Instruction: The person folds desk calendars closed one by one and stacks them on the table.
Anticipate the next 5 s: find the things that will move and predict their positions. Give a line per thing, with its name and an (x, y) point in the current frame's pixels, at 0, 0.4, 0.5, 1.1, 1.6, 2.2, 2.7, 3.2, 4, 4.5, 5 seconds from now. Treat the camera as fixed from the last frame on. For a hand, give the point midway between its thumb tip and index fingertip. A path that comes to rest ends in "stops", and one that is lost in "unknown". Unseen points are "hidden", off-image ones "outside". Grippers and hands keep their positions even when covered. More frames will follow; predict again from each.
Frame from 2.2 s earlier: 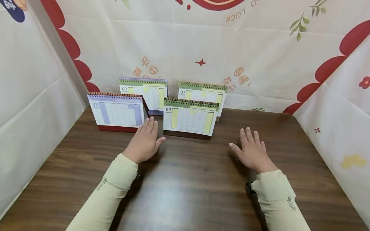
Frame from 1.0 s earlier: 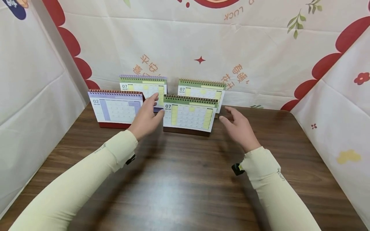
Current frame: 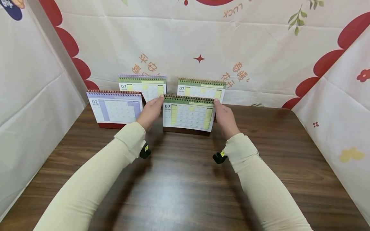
left hand: (169, 96) (172, 99) (172, 99) (168, 103) (171, 103) (173, 110) (173, 110) (174, 109) (175, 107) (176, 106) (177, 105)
right hand: (219, 102) (219, 102) (219, 102) (218, 104) (216, 107) (216, 110) (216, 113) (216, 116) (215, 120) (214, 124) (213, 126)

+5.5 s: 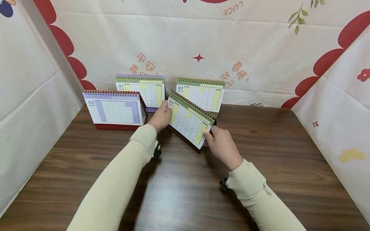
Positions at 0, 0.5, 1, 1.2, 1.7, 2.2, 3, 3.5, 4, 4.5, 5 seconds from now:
right hand: (210, 133) (207, 135) (205, 136) (205, 138) (204, 139) (203, 141) (219, 132) (218, 131) (220, 135) (222, 132) (212, 123)

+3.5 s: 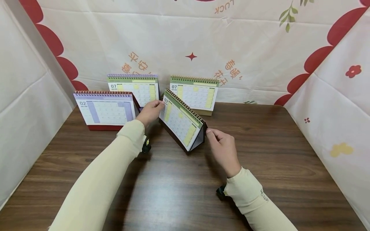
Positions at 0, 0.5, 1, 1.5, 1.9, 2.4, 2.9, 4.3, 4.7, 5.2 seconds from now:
right hand: (212, 129) (214, 134) (215, 131) (206, 121) (204, 121) (202, 120) (203, 118) (203, 115) stops

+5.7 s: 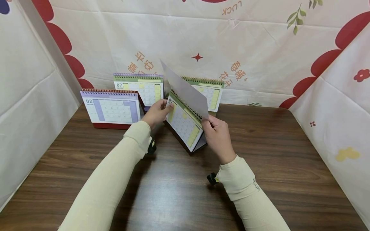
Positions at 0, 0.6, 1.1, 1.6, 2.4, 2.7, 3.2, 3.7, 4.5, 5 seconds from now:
left hand: (179, 104) (179, 103) (178, 100) (163, 56) (177, 52) (180, 62) (187, 88) (187, 92) stops

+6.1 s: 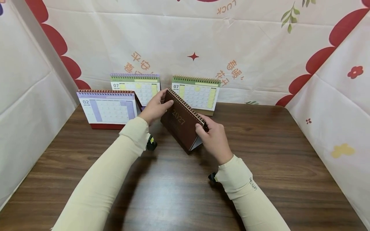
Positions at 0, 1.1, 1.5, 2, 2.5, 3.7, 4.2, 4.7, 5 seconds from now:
brown spiral-bound desk calendar: (183, 121) (183, 121) (183, 120) (183, 121) (183, 121) (185, 120) (189, 117) (189, 112) (190, 113)
left hand: (176, 94) (176, 99) (179, 97) (178, 98) (177, 97) (173, 108) stops
right hand: (201, 119) (202, 120) (202, 119) (201, 119) (201, 120) (213, 121) (221, 112) (228, 112) (223, 114)

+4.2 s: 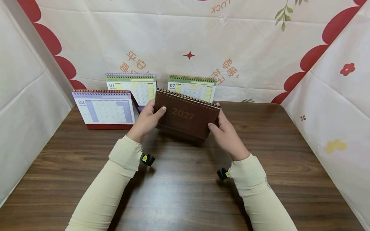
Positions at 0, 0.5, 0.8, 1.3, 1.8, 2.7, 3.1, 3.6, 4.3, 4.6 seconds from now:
brown spiral-bound desk calendar: (185, 116) (185, 111) (187, 112) (190, 111) (190, 110) (190, 110) (187, 110) (188, 112) (187, 121) (186, 130)
left hand: (171, 105) (170, 104) (170, 105) (167, 103) (172, 106) (173, 108) (171, 107) (169, 105) (168, 115) (169, 123)
right hand: (217, 111) (223, 110) (219, 112) (222, 111) (223, 109) (229, 107) (221, 108) (222, 111) (219, 117) (217, 126)

